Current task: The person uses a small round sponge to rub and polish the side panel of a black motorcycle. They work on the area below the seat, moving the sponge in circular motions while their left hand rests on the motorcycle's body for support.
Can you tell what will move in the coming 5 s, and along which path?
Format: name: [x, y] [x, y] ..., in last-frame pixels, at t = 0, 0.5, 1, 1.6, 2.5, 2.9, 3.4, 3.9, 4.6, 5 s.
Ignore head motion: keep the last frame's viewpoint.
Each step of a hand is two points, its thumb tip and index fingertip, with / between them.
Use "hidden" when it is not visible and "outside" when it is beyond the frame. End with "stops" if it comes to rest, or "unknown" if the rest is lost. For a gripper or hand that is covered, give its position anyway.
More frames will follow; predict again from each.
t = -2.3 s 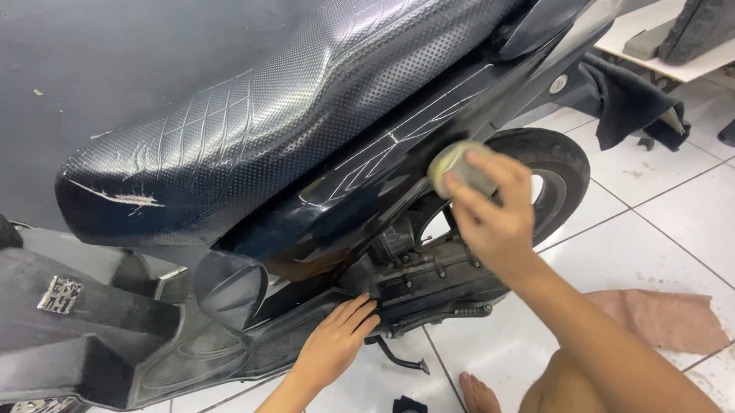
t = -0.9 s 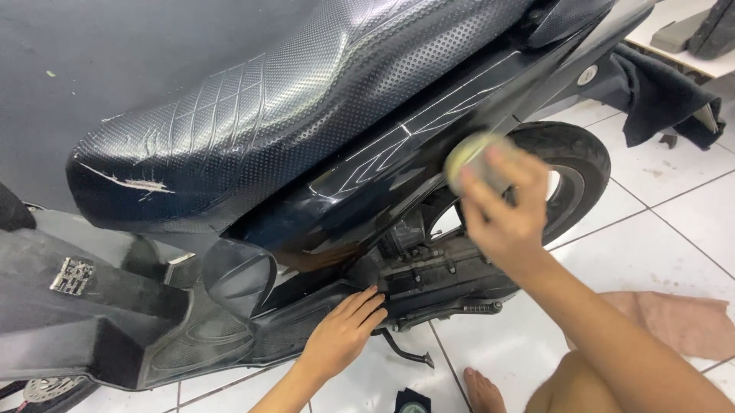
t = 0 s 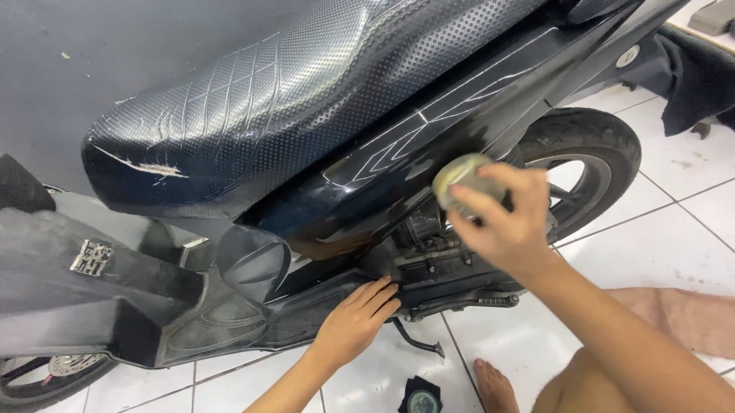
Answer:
round yellow-gray polishing sponge: [466, 186] [442, 200] [450, 197] [419, 217] [419, 216] [416, 216] [419, 210] [400, 221] [387, 231] [383, 232]
right hand: [458, 189]/[462, 189] [438, 202]/[445, 197] [446, 204]/[446, 204] [408, 230]/[415, 230] [405, 230]/[412, 232] [414, 224]/[415, 232] [410, 225]/[409, 231] [395, 238]/[394, 241] [387, 241]/[387, 250] [384, 243]/[382, 249]

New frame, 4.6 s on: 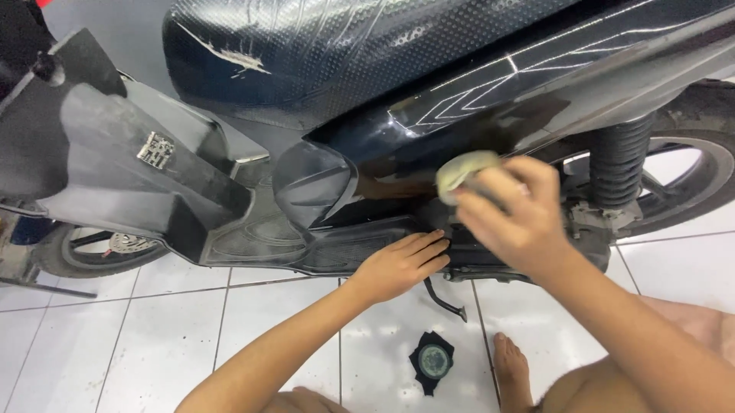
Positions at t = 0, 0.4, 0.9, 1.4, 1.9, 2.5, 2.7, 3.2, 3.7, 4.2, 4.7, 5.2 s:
round yellow-gray polishing sponge: [470, 180] [466, 180] [438, 190] [443, 179] [433, 166] [385, 182] [397, 179] [392, 207] [424, 187] [478, 149] [503, 144] [500, 168]
right hand: [466, 191]/[465, 200] [462, 192]/[462, 198] [433, 199]/[432, 202] [437, 189]/[437, 192] [426, 186]/[422, 187] [387, 198]/[380, 199] [394, 198]/[383, 200] [390, 209]/[388, 216] [420, 205]/[422, 206] [458, 170]/[456, 171] [486, 169]/[478, 167] [506, 180]/[491, 183]

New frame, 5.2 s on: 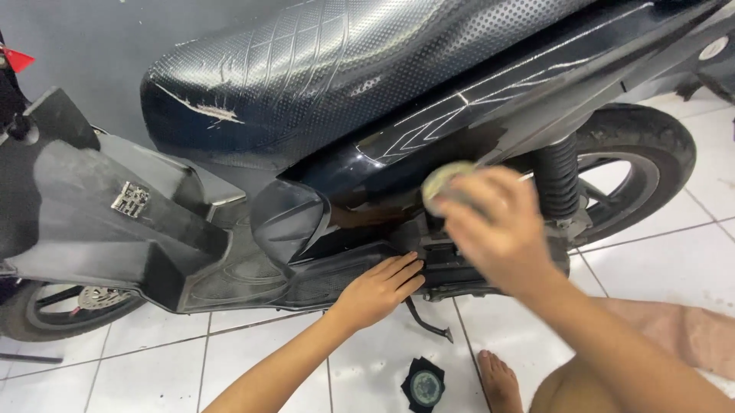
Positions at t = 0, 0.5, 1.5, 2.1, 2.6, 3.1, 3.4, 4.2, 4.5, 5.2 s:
round yellow-gray polishing sponge: [452, 190] [488, 164] [551, 135] [566, 140] [566, 140] [614, 98] [597, 104] [555, 118] [531, 133] [469, 182]
right hand: [459, 200]/[446, 204] [487, 176]/[478, 174] [530, 149]/[530, 152] [549, 152]/[549, 154] [559, 146]/[559, 150] [594, 115]/[589, 115] [583, 121]/[576, 123] [542, 138]/[533, 141] [519, 145]/[513, 153] [460, 195]/[467, 189]

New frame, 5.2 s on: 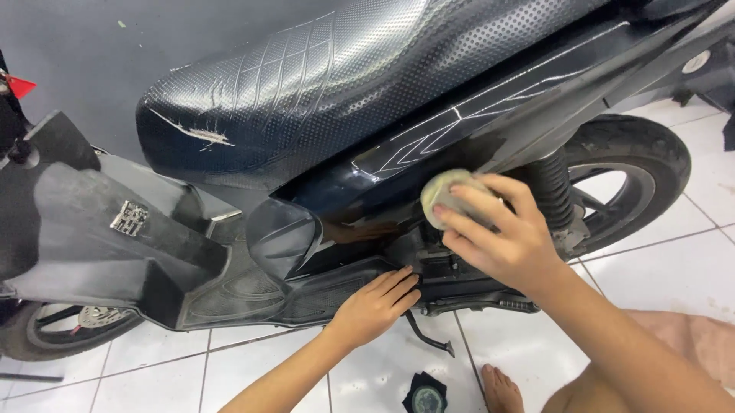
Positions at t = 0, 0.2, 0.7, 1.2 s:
round yellow-gray polishing sponge: [454, 200] [466, 178] [456, 197] [437, 212]
right hand: [446, 213]/[451, 207] [459, 191]/[451, 193] [451, 213]/[444, 219] [438, 222]/[433, 228]

